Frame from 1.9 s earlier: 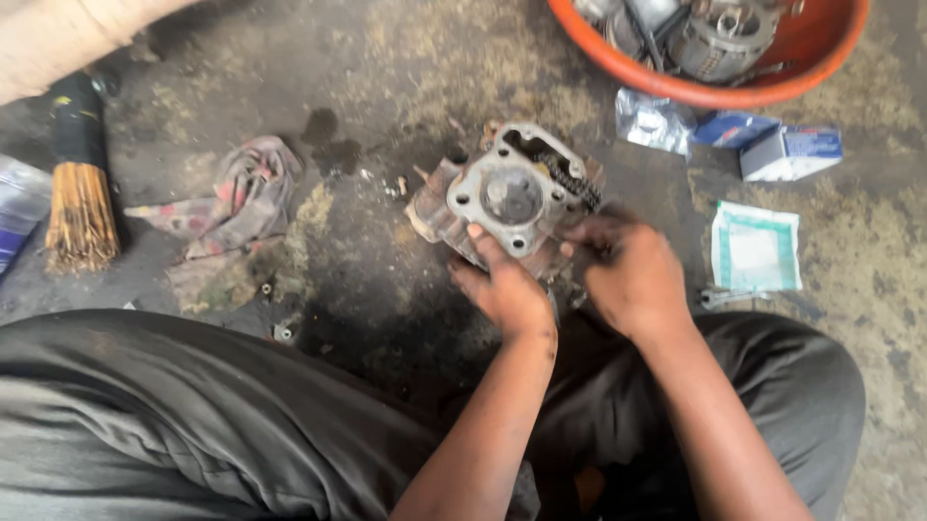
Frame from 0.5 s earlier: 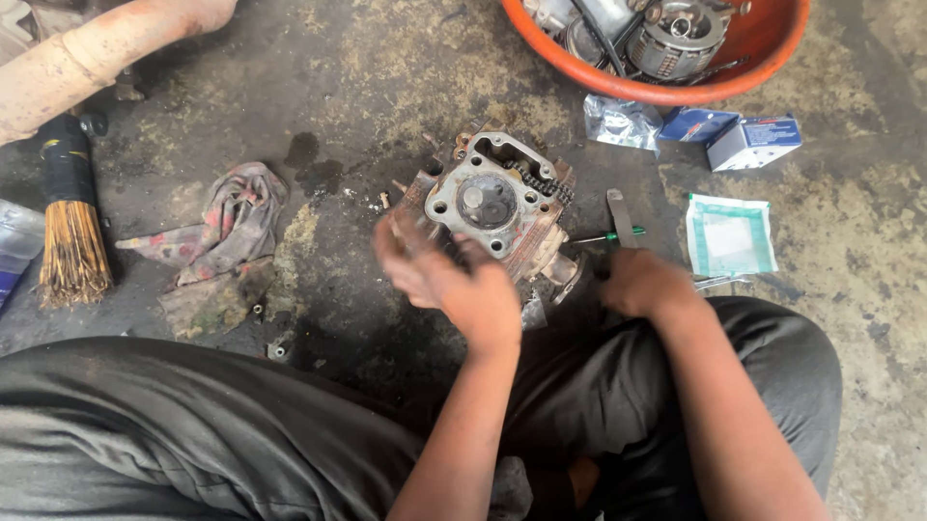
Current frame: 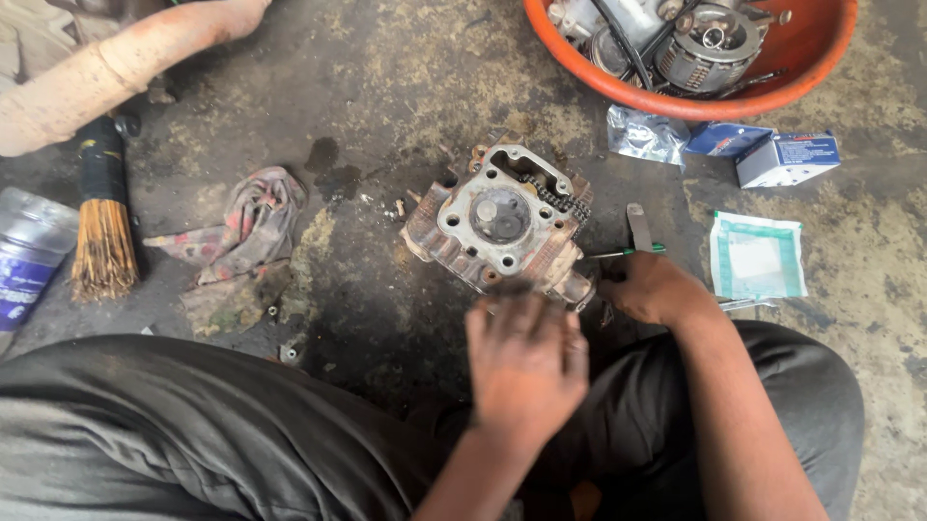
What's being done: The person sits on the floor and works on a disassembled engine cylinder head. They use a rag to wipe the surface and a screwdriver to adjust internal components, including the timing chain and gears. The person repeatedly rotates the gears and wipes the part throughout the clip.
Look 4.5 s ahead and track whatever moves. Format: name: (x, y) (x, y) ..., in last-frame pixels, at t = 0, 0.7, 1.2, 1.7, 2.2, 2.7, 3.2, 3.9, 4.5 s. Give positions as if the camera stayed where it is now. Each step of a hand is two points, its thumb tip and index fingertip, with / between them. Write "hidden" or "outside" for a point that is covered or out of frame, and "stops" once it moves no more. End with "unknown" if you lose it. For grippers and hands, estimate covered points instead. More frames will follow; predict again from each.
left hand: (571, 320)/(560, 298) (524, 286)/(530, 255) (524, 278)/(521, 246) (514, 267)/(493, 231) (524, 262)/(516, 240) (518, 270)/(514, 234) (529, 268)/(517, 243) (528, 270)/(517, 243) (538, 284)/(532, 255)

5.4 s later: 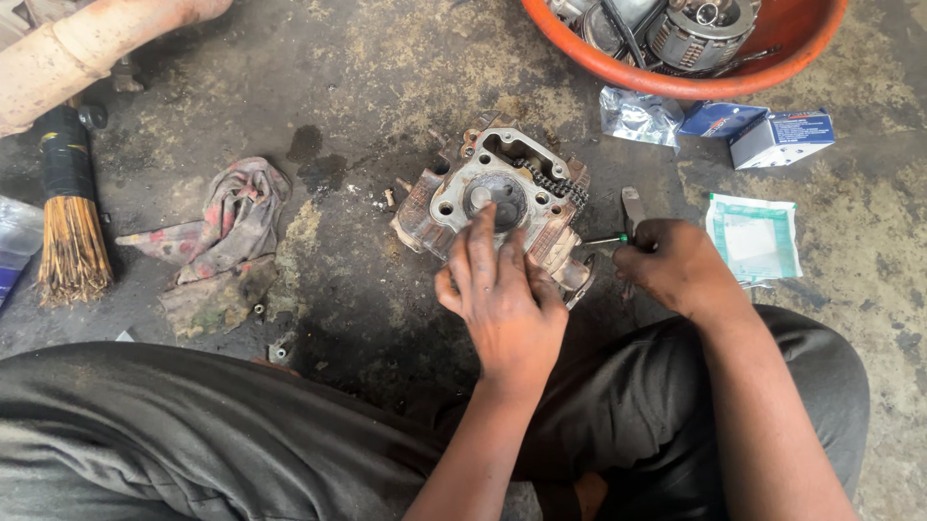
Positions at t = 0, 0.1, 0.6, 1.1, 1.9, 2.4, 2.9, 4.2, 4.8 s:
left hand: (535, 274)/(519, 232) (514, 262)/(493, 216) (463, 233)/(403, 242) (463, 234)/(408, 244) (464, 234)/(405, 243) (464, 236)/(401, 237) (466, 233)/(405, 239) (440, 246)/(419, 232) (432, 252)/(413, 244)
right hand: (623, 260)/(636, 264) (620, 255)/(631, 252) (524, 249)/(535, 239) (524, 239)/(537, 248) (533, 225)/(546, 239) (528, 241)/(541, 245) (524, 242)/(533, 241) (492, 261)/(505, 263) (460, 235)/(473, 233)

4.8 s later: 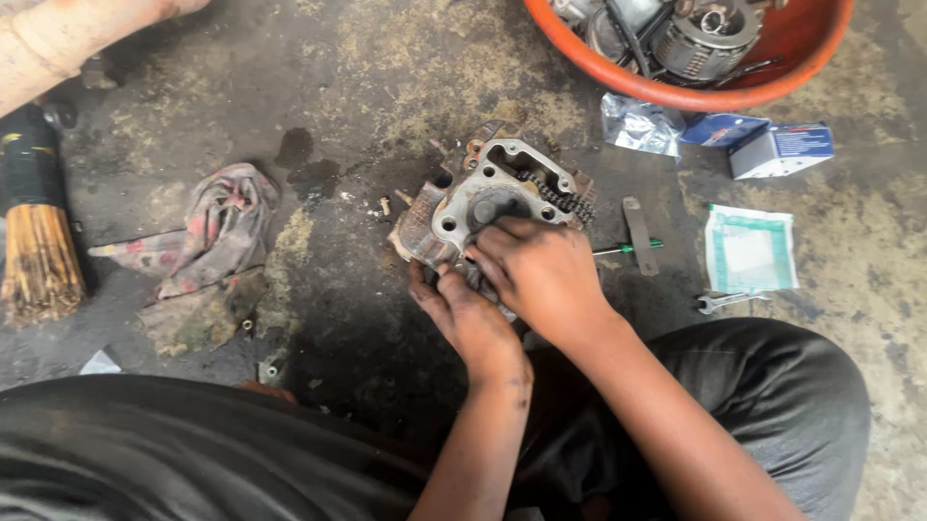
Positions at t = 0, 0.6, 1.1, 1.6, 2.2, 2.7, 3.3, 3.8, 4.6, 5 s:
engine cylinder head: (497, 217) (504, 221) (503, 220) (506, 223) (510, 224) (516, 223) (520, 225) (521, 224) (514, 237) (511, 222)
grey wiping rag: hidden hidden hidden hidden hidden hidden hidden hidden (669, 442) (586, 241)
left hand: (446, 274)/(420, 260) (446, 274)/(420, 257) (442, 271)/(420, 257) (444, 270)/(418, 260) (450, 273)/(423, 257) (457, 269)/(428, 256) (466, 272)/(432, 255) (464, 268)/(427, 254) (456, 260)/(427, 241) (468, 241)/(423, 229)
right hand: (479, 258)/(493, 255) (537, 268)/(540, 261) (553, 246)/(561, 243) (548, 259)/(552, 255) (547, 256)/(560, 258) (564, 257)/(568, 254) (597, 255)/(604, 251) (643, 311)/(652, 290) (661, 389)/(667, 366) (528, 276)/(524, 226)

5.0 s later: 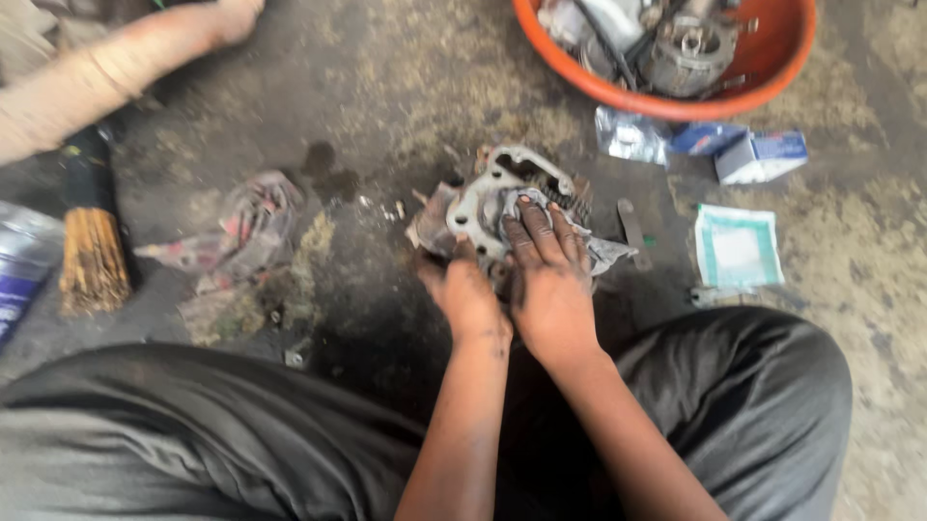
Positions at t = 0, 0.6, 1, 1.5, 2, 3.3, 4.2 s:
engine cylinder head: (503, 221) (505, 215) (509, 222) (507, 221) (502, 221) (502, 240) (508, 244)
left hand: (464, 236)/(425, 230) (464, 236)/(422, 233) (468, 242)/(425, 245) (469, 240)/(424, 238) (462, 241)/(421, 244) (583, 345)/(527, 308) (487, 227)/(423, 207)
right hand: (516, 264)/(511, 220) (532, 275)/(536, 254) (602, 518)/(577, 502) (606, 299)/(599, 260) (625, 259)/(613, 257) (561, 253)/(523, 228) (569, 258)/(537, 238)

